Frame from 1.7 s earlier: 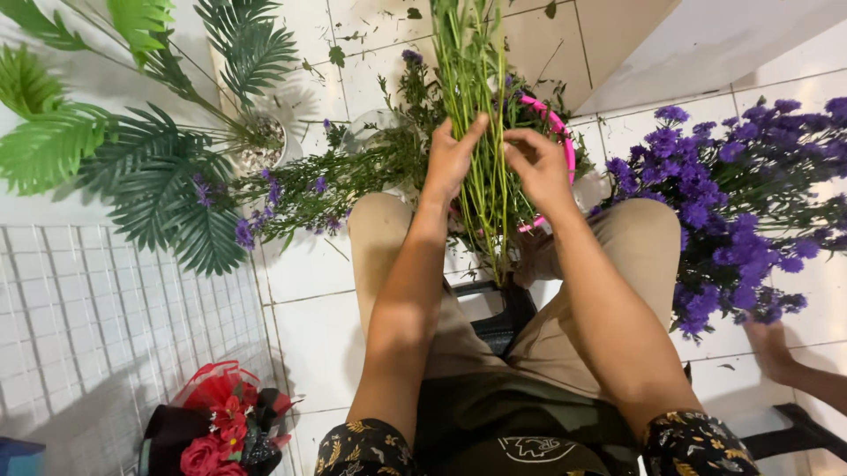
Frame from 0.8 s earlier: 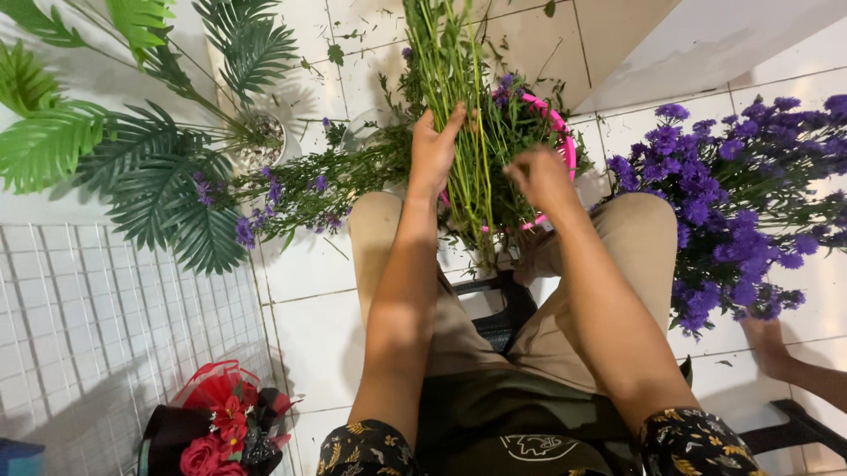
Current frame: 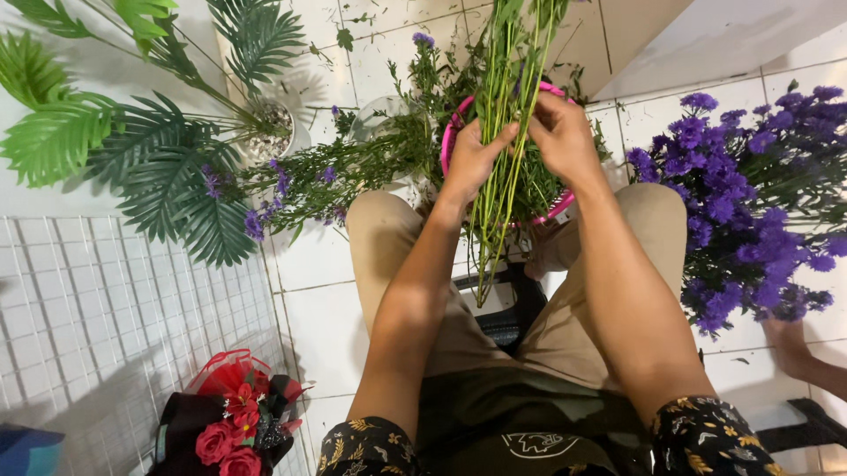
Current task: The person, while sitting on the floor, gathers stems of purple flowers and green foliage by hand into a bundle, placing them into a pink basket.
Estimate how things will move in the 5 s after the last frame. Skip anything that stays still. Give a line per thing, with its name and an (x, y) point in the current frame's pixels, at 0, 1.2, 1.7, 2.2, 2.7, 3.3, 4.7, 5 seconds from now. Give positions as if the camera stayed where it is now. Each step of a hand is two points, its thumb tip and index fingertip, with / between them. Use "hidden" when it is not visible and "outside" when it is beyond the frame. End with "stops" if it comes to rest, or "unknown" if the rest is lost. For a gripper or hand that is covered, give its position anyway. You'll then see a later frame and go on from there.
bunch of purple flower stems: (507, 99) (489, 94) (457, 87) (505, 96) (484, 87) (485, 73) (457, 68) (430, 84)
left hand: (517, 128)/(516, 124) (502, 115)/(472, 111) (471, 116)/(465, 108) (517, 129)/(492, 144) (507, 113)/(478, 106) (512, 131)/(491, 136) (468, 119)/(451, 113) (452, 125)/(437, 123)
right hand: (524, 122)/(513, 105) (506, 128)/(512, 119) (531, 155)/(531, 152) (518, 101)/(530, 85) (523, 127)/(523, 125) (509, 108)/(501, 93) (489, 162)/(492, 160) (514, 121)/(513, 120)

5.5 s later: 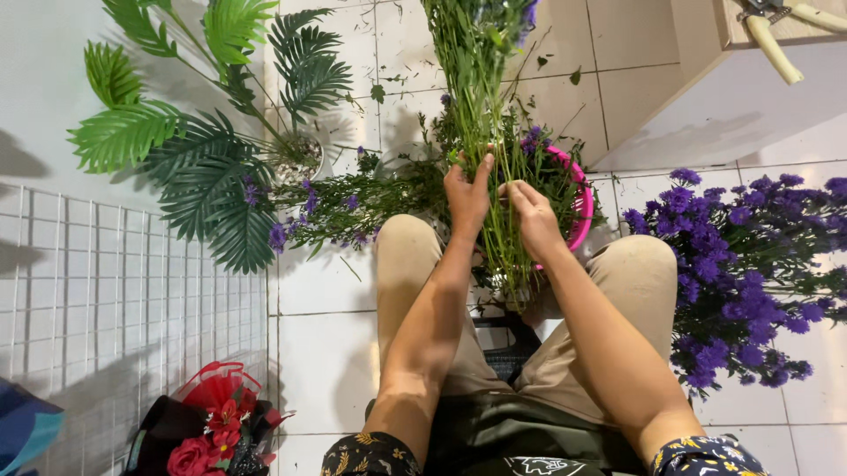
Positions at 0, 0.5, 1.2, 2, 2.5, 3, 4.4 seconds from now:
bunch of purple flower stems: (482, 126) (493, 127) (510, 132) (461, 122) (457, 122) (489, 126) (456, 139)
left hand: (486, 158)/(482, 153) (499, 153)/(475, 144) (524, 179)/(496, 156) (481, 156)/(448, 152) (484, 161)/(449, 159) (509, 176)/(473, 162) (475, 165)/(479, 164)
right hand: (510, 191)/(497, 193) (517, 188)/(514, 184) (524, 173)/(519, 167) (518, 175)/(515, 177) (490, 212)/(492, 187) (506, 222)/(511, 206) (513, 220)/(518, 218)

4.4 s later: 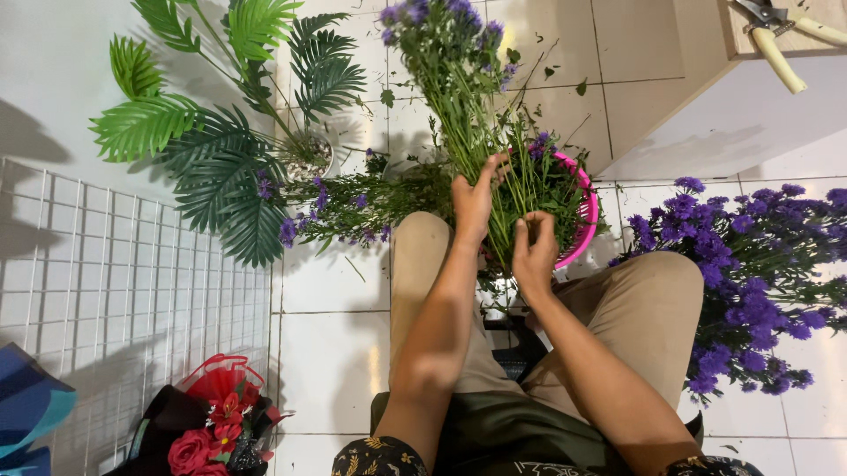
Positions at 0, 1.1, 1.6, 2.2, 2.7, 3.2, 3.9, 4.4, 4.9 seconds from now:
bunch of purple flower stems: (470, 139) (505, 156) (503, 148) (486, 148) (527, 152) (515, 148) (484, 138) (504, 145) (501, 145)
left hand: (488, 165)/(490, 165) (519, 186)/(511, 175) (515, 187)/(509, 179) (500, 173)/(494, 182) (535, 195)/(530, 194) (530, 183)/(519, 171) (502, 180)/(497, 177) (527, 172)/(517, 168) (518, 171)/(512, 171)
right hand: (523, 220)/(528, 218) (527, 156)/(531, 147) (527, 147)/(531, 148) (541, 216)/(537, 199) (548, 186)/(547, 170) (535, 191)/(534, 190) (506, 204)/(508, 202) (527, 200)/(528, 202) (529, 200)/(551, 188)

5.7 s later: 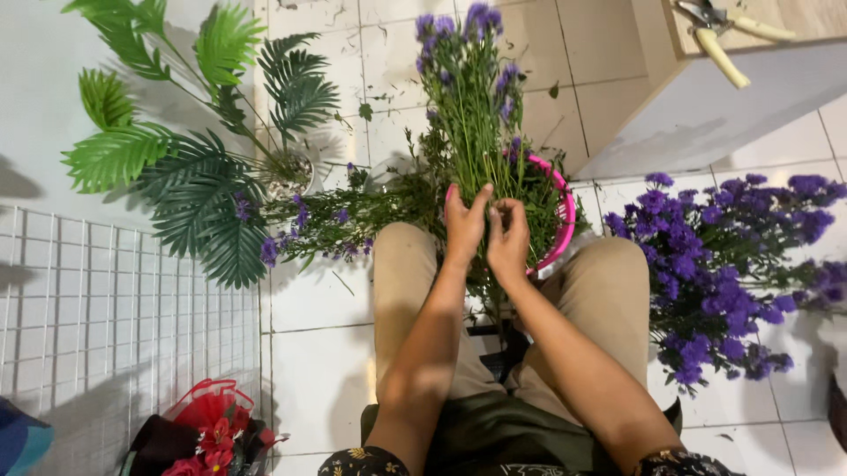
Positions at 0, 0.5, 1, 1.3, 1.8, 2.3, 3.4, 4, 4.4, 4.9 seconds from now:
bunch of purple flower stems: (474, 159) (484, 160) (463, 161) (445, 166) (444, 157) (450, 158) (427, 165) (422, 158) stops
left hand: (492, 186)/(464, 180) (471, 180)/(459, 179) (504, 194)/(471, 171) (478, 180)/(452, 171) (474, 166)/(468, 156) (480, 176)/(452, 172) (442, 150)/(433, 150) (426, 142)/(426, 133) (447, 148)/(405, 150) (432, 149)/(409, 162)
right hand: (495, 210)/(496, 206) (509, 205)/(510, 202) (500, 208)/(501, 211) (516, 205)/(512, 210) (485, 212)/(484, 213) (463, 147)/(459, 124) (486, 244)/(485, 240) (488, 251)/(490, 240) (515, 225)/(511, 228) (504, 230)/(500, 240)

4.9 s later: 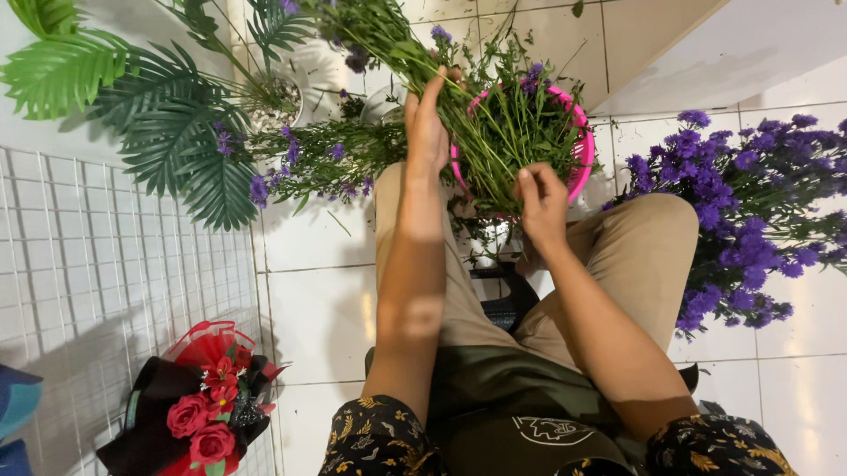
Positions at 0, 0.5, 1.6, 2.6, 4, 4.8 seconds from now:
bunch of purple flower stems: (437, 82) (463, 91) (471, 95) (464, 99) (502, 99) (489, 102)
left hand: (447, 72)/(415, 89) (480, 93)/(449, 97) (490, 102)/(491, 90) (479, 88)/(484, 89) (527, 107)/(482, 77) (530, 107)/(527, 101)
right hand: (523, 173)/(518, 184) (504, 133)/(503, 127) (510, 124)/(510, 118) (521, 156)/(506, 134) (526, 94)/(525, 99) (559, 80)/(562, 78)

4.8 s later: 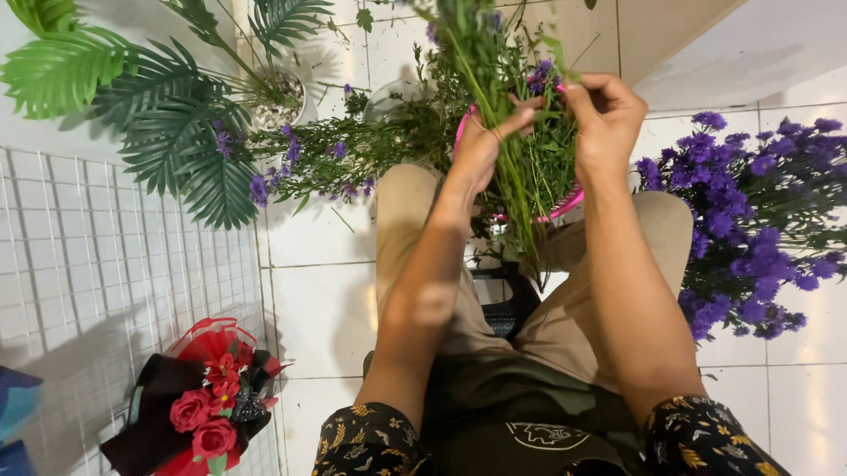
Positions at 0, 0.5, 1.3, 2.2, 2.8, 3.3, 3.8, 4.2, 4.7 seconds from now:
bunch of purple flower stems: (492, 106) (489, 106) (491, 110) (485, 100) (488, 100) (485, 113) (482, 106) (495, 103) (511, 110)
left hand: (534, 112)/(532, 106) (527, 106)/(515, 100) (531, 115)/(516, 94) (517, 111)/(505, 104) (524, 111)/(516, 100) (514, 108)/(510, 94) (514, 94)/(508, 79) (522, 112)/(516, 101) (544, 125)/(526, 121)
right hand: (565, 84)/(568, 82) (541, 114)/(545, 113) (548, 123)/(542, 123) (506, 81)/(513, 61) (526, 106)/(528, 103) (526, 148)/(519, 143) (542, 136)/(532, 135) (541, 113)/(555, 81) (545, 75)/(550, 55)

